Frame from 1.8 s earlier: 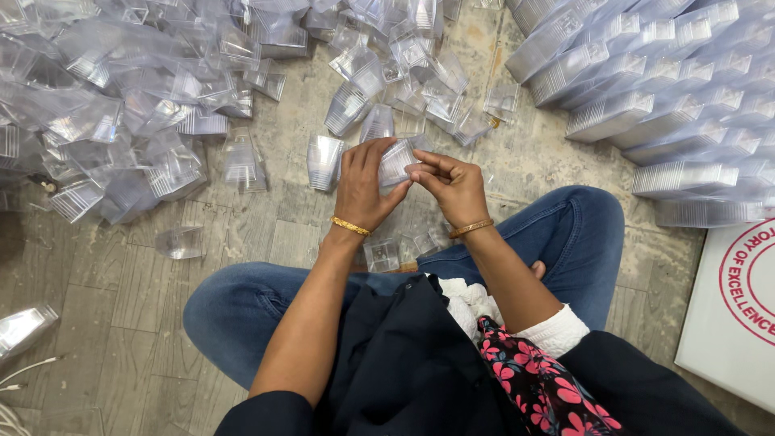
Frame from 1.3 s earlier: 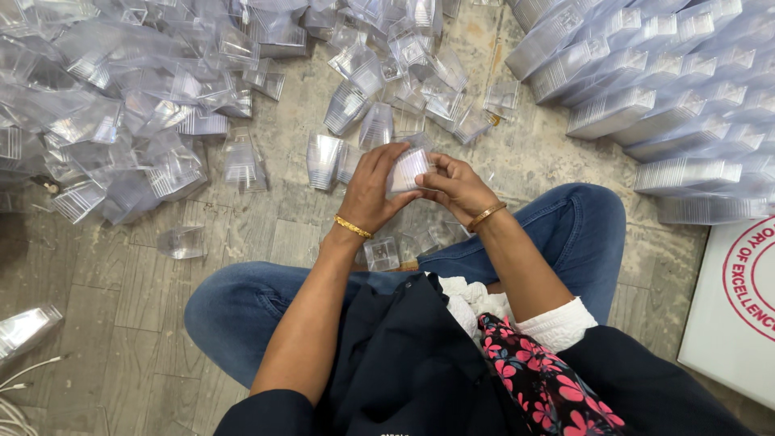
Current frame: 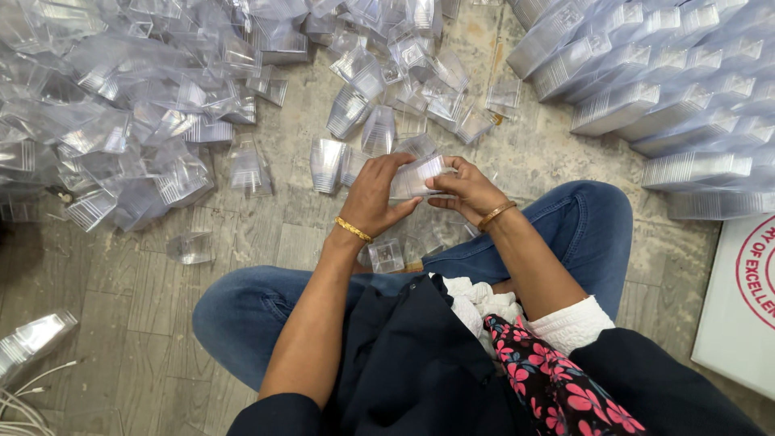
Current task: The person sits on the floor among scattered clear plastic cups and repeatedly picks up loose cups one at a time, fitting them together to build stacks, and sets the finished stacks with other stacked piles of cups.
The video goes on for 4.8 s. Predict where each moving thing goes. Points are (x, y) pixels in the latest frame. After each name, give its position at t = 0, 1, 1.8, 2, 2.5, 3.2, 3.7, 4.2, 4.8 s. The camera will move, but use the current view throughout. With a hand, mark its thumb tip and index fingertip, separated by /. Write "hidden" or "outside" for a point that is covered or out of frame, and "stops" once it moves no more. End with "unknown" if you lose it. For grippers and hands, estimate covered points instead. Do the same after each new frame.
stack of clear plastic cups: (418, 177) (398, 179) (361, 158) (417, 184) (400, 182) (409, 177) (391, 192) (408, 188) (364, 167)
short stack of clear cups: hidden (457, 164) (429, 201) hidden hidden hidden (468, 175) (468, 167) (484, 155)
left hand: (418, 202)/(410, 158) (410, 199)/(402, 156) (383, 165)/(367, 138) (409, 176)/(410, 156) (402, 171)/(406, 157) (405, 171)/(403, 159) (395, 161)/(401, 165) (397, 165)/(399, 166) (380, 161)/(363, 142)
right hand: (432, 180)/(433, 162) (469, 168)/(471, 155) (433, 220)/(440, 174) (449, 181)/(449, 158) (427, 196)/(423, 167) (439, 188)/(440, 164) (446, 193)/(446, 174) (435, 201)/(435, 178) (430, 169)/(440, 147)

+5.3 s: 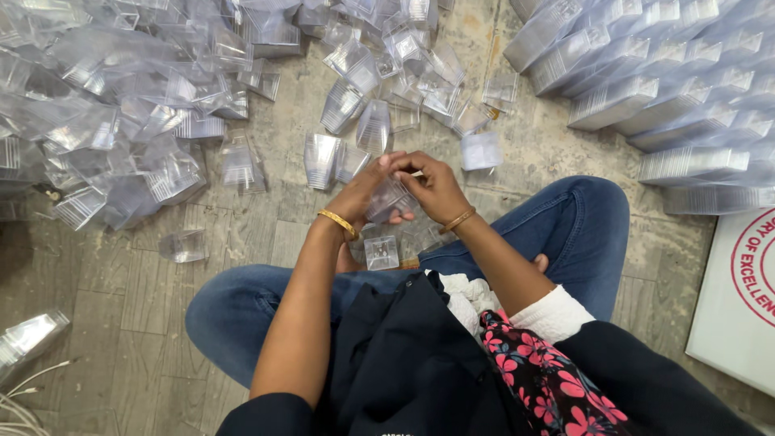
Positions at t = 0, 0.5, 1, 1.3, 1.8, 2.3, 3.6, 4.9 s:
stack of clear plastic cups: (387, 197) (378, 186) (379, 182) (340, 169) (384, 203) (388, 192) (378, 196) (387, 189)
nested clear plastic cups: (374, 126) (374, 126) (374, 126) (378, 127) (422, 157) hidden hidden hidden
left hand: (379, 156)/(394, 154) (373, 154)/(385, 160) (376, 157)/(375, 136) (308, 137)/(321, 132) (389, 169)/(386, 157) (381, 160)/(386, 158) (369, 155)/(371, 146) (377, 157)/(390, 140)
right hand: (404, 172)/(399, 166) (460, 167)/(484, 132) (412, 154)/(407, 138) (389, 140)/(388, 131) (434, 158)/(427, 161) (454, 98)/(475, 68) (405, 150)/(398, 148) (432, 169)/(419, 161)

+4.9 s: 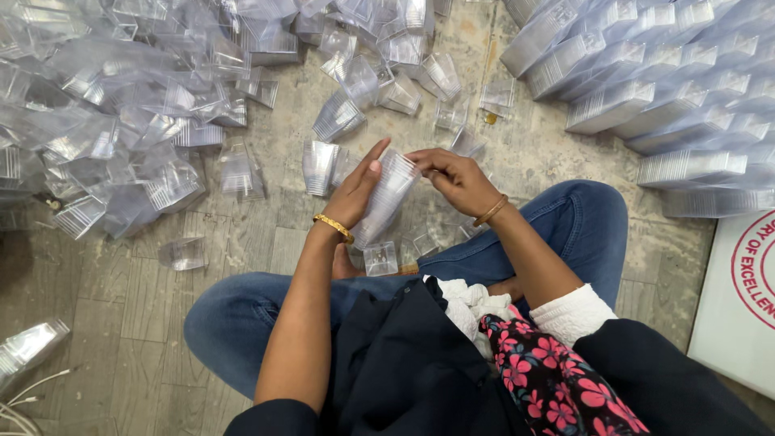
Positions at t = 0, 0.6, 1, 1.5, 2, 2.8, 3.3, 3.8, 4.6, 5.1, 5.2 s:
stack of clear plastic cups: (386, 194) (368, 163) (377, 184) (539, 141) hidden hidden hidden hidden hidden hidden hidden
left hand: (376, 162)/(388, 145) (330, 140)/(331, 115) (349, 151)/(362, 136) (323, 141)/(340, 132) (333, 144)/(342, 137) (250, 109)/(256, 100) (271, 126)/(268, 121) (337, 123)/(325, 106) outside outside outside
right hand: (431, 173)/(418, 165) (381, 223)/(390, 170) (372, 246)/(380, 143) (558, 133)/(553, 125) (571, 109)/(561, 104) unknown

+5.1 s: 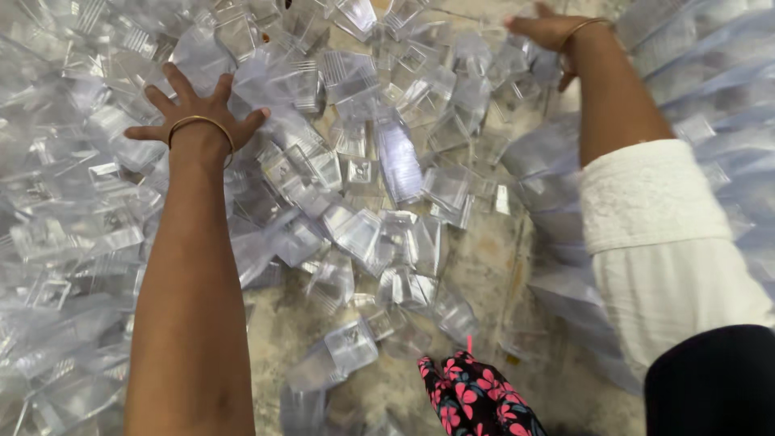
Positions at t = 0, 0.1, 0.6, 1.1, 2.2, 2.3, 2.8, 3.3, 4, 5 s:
clear square plastic cup: hidden hidden hidden hidden hidden hidden hidden (362, 344) (346, 399) (268, 355)
left hand: (266, 116)/(227, 76) (269, 117)/(233, 75) (293, 157)/(274, 114) (324, 234)/(330, 189) (279, 345)/(258, 318) (276, 328)/(263, 302) (298, 336)/(298, 312) (325, 343)/(339, 322) (350, 385)/(371, 357) (231, 342)/(248, 313)
right hand: (496, 24)/outside (460, 25)/outside (384, 133)/(402, 77) (407, 208)/(430, 176) (387, 285)/(384, 270) (369, 270)/(364, 257) (360, 239)/(359, 231) (389, 331)/(388, 318) (492, 330)/(487, 318) (321, 348)/(333, 325)

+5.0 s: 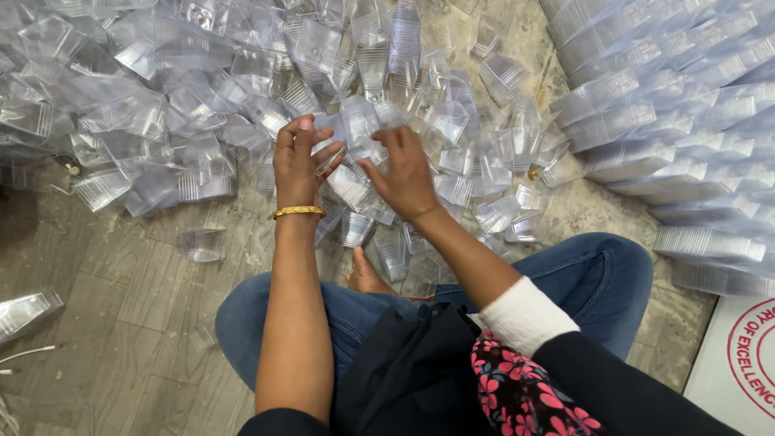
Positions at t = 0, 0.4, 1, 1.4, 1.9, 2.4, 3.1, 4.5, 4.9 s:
small stack of clear cups: hidden hidden hidden hidden (411, 88) (448, 185) (473, 202) (504, 195) (472, 189)
clear square plastic cup: (325, 153) (339, 155) (378, 171) (346, 152) (369, 165) (409, 184) (390, 186) (377, 229) (376, 207)
left hand: (303, 122)/(309, 119) (343, 135)/(334, 122) (398, 174)/(390, 144) (367, 140)/(356, 134) (373, 139)/(365, 129) (425, 192)/(431, 171) (408, 194)/(403, 157) (333, 214)/(377, 194) (349, 186)/(374, 151)
right hand: (365, 165)/(378, 144) (444, 162)/(445, 152) (439, 174)/(424, 162) (397, 86)/(401, 76) (432, 72)/(425, 66) (459, 174)/(460, 165) (493, 189)/(492, 179) (511, 187)/(514, 178) (489, 182)/(495, 177)

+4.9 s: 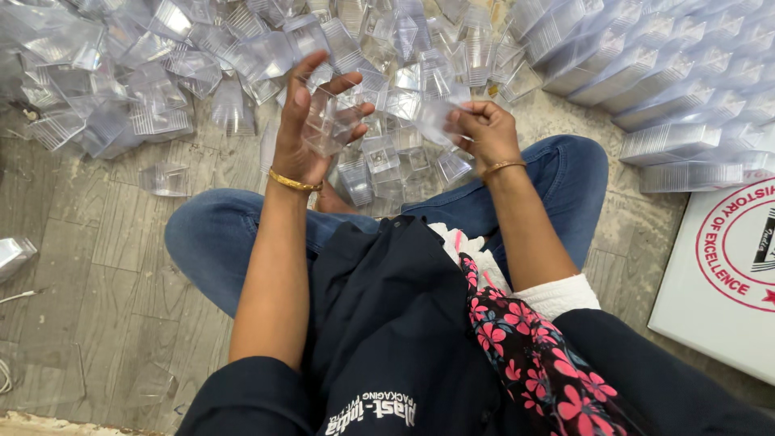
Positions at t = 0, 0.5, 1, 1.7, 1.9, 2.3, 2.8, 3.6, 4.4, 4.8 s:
small stack of clear cups: (440, 121) (455, 128) (455, 128) hidden hidden hidden hidden hidden hidden hidden
clear square plastic cup: (329, 124) (346, 148) (370, 154) (426, 156) (434, 146) (437, 144) (453, 140) (463, 125) (472, 146) (473, 142)
single clear plastic cup: (165, 180) (165, 180) (165, 180) (165, 180) (165, 180) (206, 170) (208, 157) (208, 157) hidden hidden
left hand: (296, 96)/(323, 68) (334, 95)/(349, 115) (353, 102)/(385, 135) (169, 173)/(142, 155) (180, 262)/(130, 252) (201, 168)/(194, 141) (353, 110)/(353, 58) (319, 76)/(325, 56) (297, 11)/(301, 7) outside
right hand: (456, 113)/(463, 108) (404, 158)/(406, 151) (395, 156)/(389, 140) (429, 166)/(442, 122) (441, 154)/(450, 121) (450, 151)/(458, 125) (454, 170)/(469, 131) (469, 146)/(485, 115) (477, 156)/(484, 134) (478, 153)/(485, 131)

